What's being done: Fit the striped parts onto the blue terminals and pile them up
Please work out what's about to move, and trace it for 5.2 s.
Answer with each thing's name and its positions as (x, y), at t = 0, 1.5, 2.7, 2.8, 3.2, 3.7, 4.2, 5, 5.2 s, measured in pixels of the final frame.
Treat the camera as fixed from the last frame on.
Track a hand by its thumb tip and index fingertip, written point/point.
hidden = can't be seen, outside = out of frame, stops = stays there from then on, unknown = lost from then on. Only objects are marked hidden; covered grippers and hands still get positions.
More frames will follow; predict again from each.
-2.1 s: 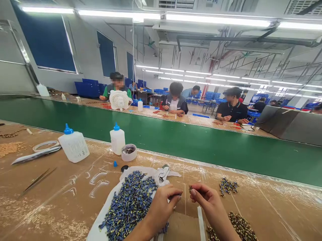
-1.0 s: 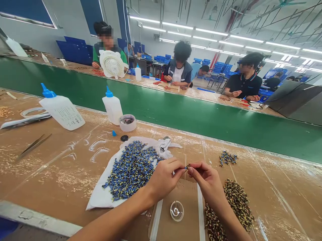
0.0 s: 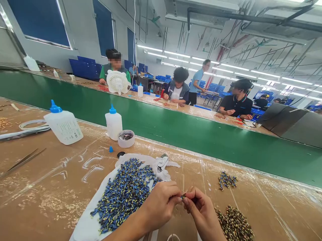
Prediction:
blue terminal: (182, 197) (181, 189) (180, 193) (180, 193) (181, 189) (181, 188) (181, 189) (180, 194) (181, 191)
black and gold striped part: (184, 195) (184, 188) (182, 192) (182, 192) (183, 187) (184, 187) (184, 187) (183, 193) (184, 189)
left hand: (178, 199)/(178, 208) (180, 187)/(178, 197) (179, 191)/(177, 203) (178, 192)/(176, 203) (181, 188)/(178, 198) (181, 187)/(179, 195) (182, 188)/(180, 196) (179, 193)/(176, 202) (180, 190)/(178, 200)
right hand: (185, 198)/(186, 204) (184, 189)/(183, 191) (183, 192)/(184, 198) (183, 192)/(184, 198) (185, 189)/(184, 193) (185, 189)/(184, 191) (186, 189)/(184, 192) (183, 195)/(184, 200) (185, 192)/(185, 198)

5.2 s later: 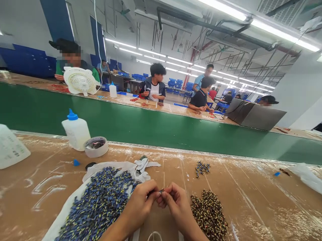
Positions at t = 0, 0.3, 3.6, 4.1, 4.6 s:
black and gold striped part: (163, 190) (164, 188) (162, 183) (162, 188) (160, 190)
right hand: (163, 193)/(164, 199) (166, 190)/(164, 195) (162, 185)/(162, 188) (163, 192)/(162, 197) (163, 189)/(164, 196)

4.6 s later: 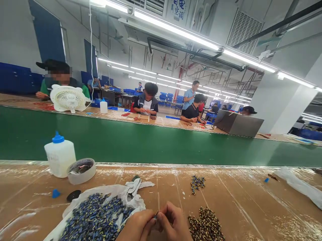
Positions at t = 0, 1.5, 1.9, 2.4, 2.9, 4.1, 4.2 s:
blue terminal: hidden (158, 220) (159, 219) (160, 218) (162, 216) (164, 216) (165, 216)
black and gold striped part: (157, 214) (160, 216) (161, 215) (162, 213) (163, 212) (165, 212) (166, 212)
left hand: (158, 217)/(157, 232) (158, 221)/(157, 237) (160, 224)/outside (160, 221)/(158, 237) (161, 219)/(159, 237) (166, 218)/(164, 237) (166, 219)/(164, 237)
right hand: (160, 213)/(161, 221) (161, 216)/(161, 226) (160, 218)/(161, 232) (163, 213)/(163, 227) (164, 212)/(164, 222) (168, 207)/(166, 220) (168, 207)/(166, 219)

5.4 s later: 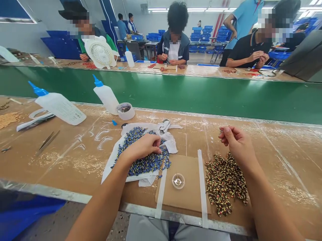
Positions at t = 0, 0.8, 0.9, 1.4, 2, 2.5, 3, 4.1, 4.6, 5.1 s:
blue terminal: hidden (180, 149) (183, 150) (183, 152) (182, 150) (177, 148) (176, 148) (184, 154) (186, 158) (185, 158)
thin applicator pin: (178, 179) (178, 179) (178, 179) (178, 179) (178, 179) (178, 179) (178, 179) (178, 177) (191, 151) (188, 153)
left hand: (161, 151)/(156, 149) (181, 149)/(180, 150) (185, 152)/(183, 152) (184, 156)/(187, 160) (182, 150)/(189, 150) (177, 148)/(180, 144) (175, 148)/(176, 149) (183, 155)/(183, 155) (187, 159)/(185, 158) (186, 160)/(185, 159)
right hand: (225, 128)/(220, 130) (186, 153)/(184, 151) (184, 153)/(182, 152) (186, 152)/(182, 151) (185, 152)/(181, 151) (179, 156)/(178, 160) (174, 170)/(173, 172) (177, 174)/(179, 179) (196, 147)/(196, 148) (191, 149)/(190, 151)

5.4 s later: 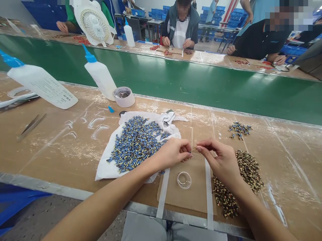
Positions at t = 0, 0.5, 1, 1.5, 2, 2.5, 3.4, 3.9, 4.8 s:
blue terminal: (192, 155) (191, 156) (191, 155) (190, 150) (189, 146) (190, 145) (190, 146) (193, 145) (193, 142)
thin applicator pin: (195, 149) (194, 150) (196, 158) (184, 176) stops
black and gold striped part: hidden hidden hidden hidden hidden (215, 142) (212, 140) (205, 144) (205, 140)
left hand: (192, 157)/(191, 156) (191, 156)/(192, 155) (190, 156)/(191, 156) (189, 152)/(190, 152) (189, 148)/(188, 148) (190, 147)/(189, 147) (190, 147)/(190, 148) (192, 149)/(194, 149) (193, 145)/(195, 146)
right hand: (198, 147)/(197, 148) (198, 149)/(196, 150) (201, 159)/(202, 163) (214, 143)/(211, 141) (229, 152)/(224, 153) (218, 143)/(214, 144) (213, 141)/(211, 143) (206, 146)/(202, 141) (205, 141)/(206, 141)

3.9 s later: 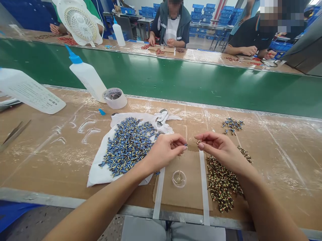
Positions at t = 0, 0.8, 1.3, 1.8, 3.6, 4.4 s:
blue terminal: (186, 145) (186, 141) (183, 139) (180, 136) (179, 148) (180, 149)
black and gold striped part: (198, 143) (198, 138) (186, 135) (186, 135) hidden (182, 147)
right hand: (199, 145)/(195, 140) (197, 139)/(199, 139) (187, 138)/(186, 137) (188, 135)/(185, 135) unknown

